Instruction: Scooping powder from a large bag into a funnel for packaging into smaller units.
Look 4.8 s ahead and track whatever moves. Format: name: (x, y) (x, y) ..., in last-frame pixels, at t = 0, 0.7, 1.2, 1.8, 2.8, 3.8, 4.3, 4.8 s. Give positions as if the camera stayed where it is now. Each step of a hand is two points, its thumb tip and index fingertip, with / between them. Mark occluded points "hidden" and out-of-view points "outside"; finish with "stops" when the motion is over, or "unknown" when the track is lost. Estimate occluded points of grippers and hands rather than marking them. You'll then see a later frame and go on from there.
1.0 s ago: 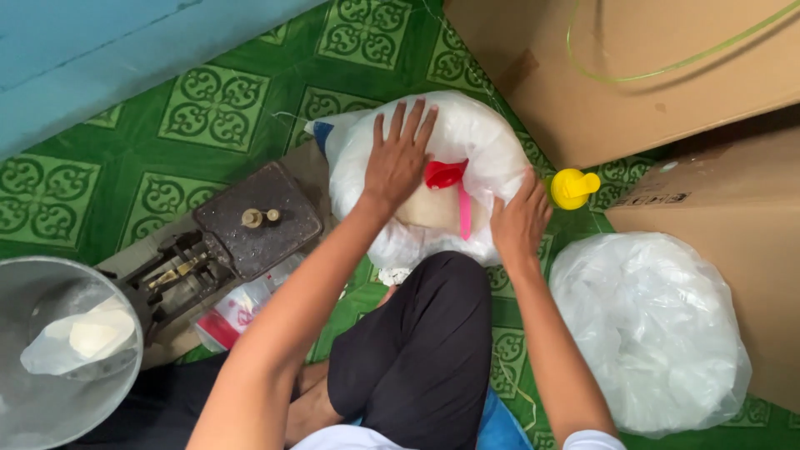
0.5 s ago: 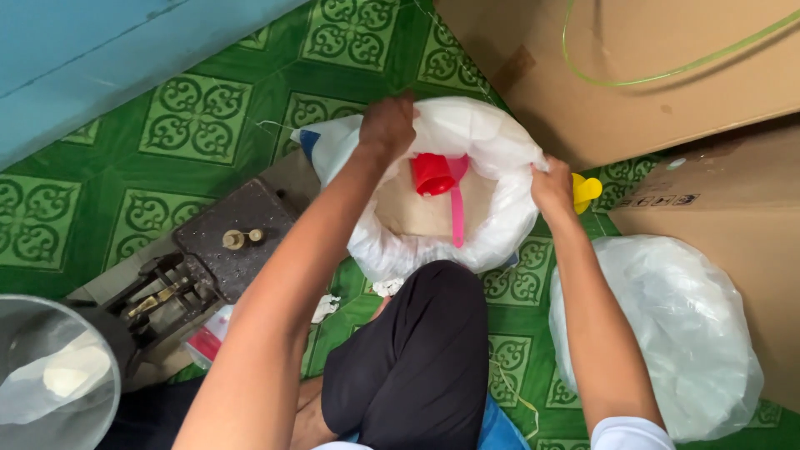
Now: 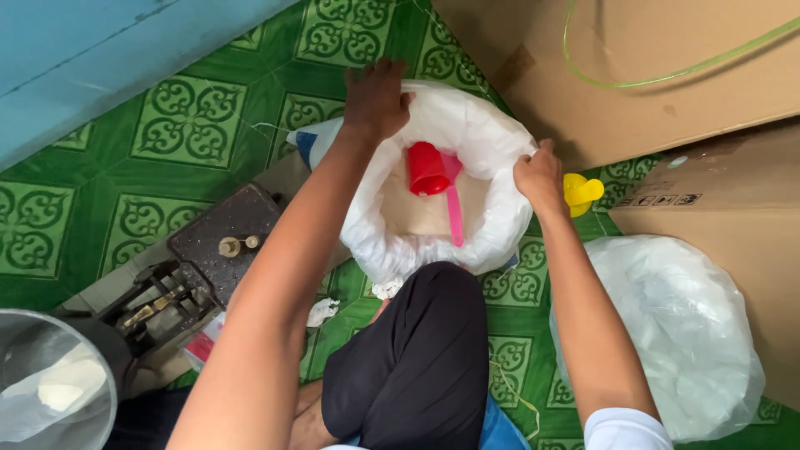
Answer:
crumpled white tissue: (322, 311) (322, 311) (322, 311) (322, 311) (322, 311) (352, 317) (371, 343) (451, 251)
left hand: (410, 93)/(404, 66) (332, 184)/(311, 115) (450, 227)/(444, 183) (481, 250)/(479, 197) (233, 436)/(247, 398) (273, 361)/(281, 333) (339, 306)/(343, 268) (324, 214)/(394, 184)
right hand: (532, 158)/(539, 148) (495, 220)/(528, 161) (546, 187)/(510, 144) (561, 200)/(463, 184) (334, 289)/(373, 258) (353, 314)/(347, 306) (359, 355)/(349, 317) (440, 253)/(446, 245)

